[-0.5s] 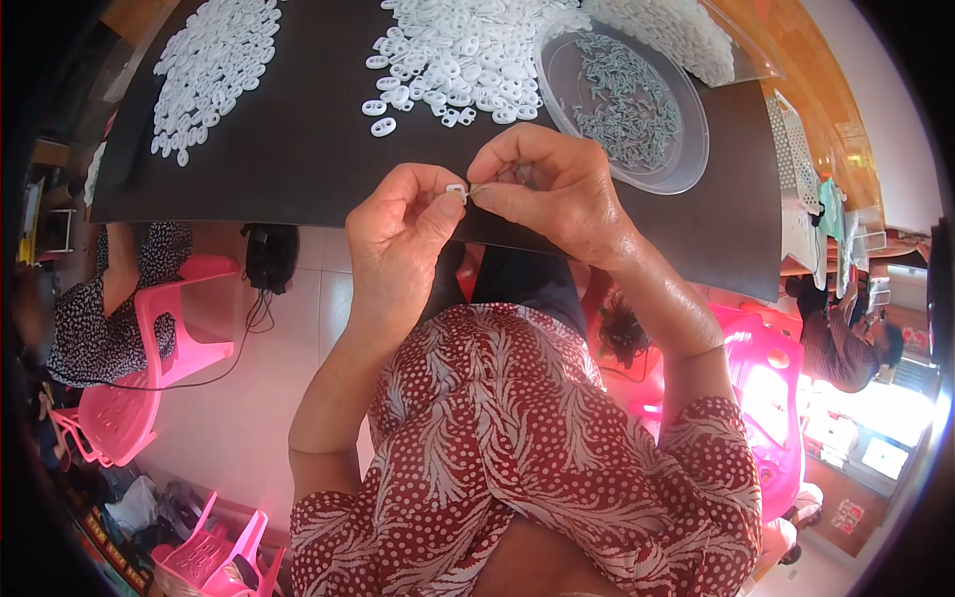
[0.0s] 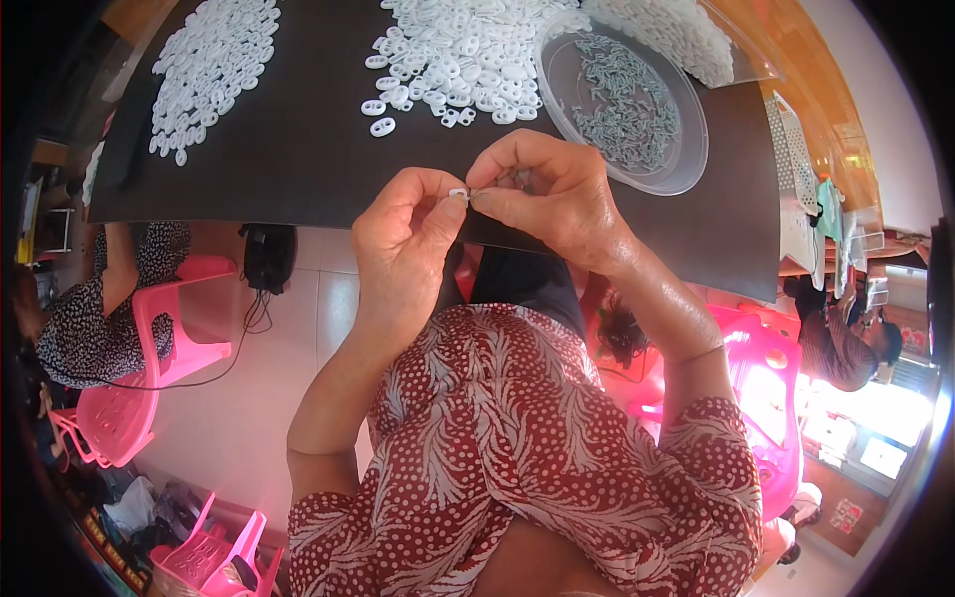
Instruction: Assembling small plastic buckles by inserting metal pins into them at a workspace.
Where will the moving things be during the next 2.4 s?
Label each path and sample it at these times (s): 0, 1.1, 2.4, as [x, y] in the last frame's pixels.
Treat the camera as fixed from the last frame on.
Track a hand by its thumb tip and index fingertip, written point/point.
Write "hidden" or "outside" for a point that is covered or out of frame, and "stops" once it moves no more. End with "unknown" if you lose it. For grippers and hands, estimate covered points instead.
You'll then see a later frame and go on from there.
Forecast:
small white plastic buckle insert: [458, 194] [444, 196] [371, 186]
small metal pin: [470, 196] [454, 202] [382, 178]
white oval plastic buckle shell: [382, 127] [382, 127] [406, 159]
left hand: [462, 197]/[463, 200] [451, 203]/[452, 190] [369, 192]/[371, 179]
right hand: [479, 201]/[475, 185] [467, 197]/[468, 194] [420, 165]/[406, 152]

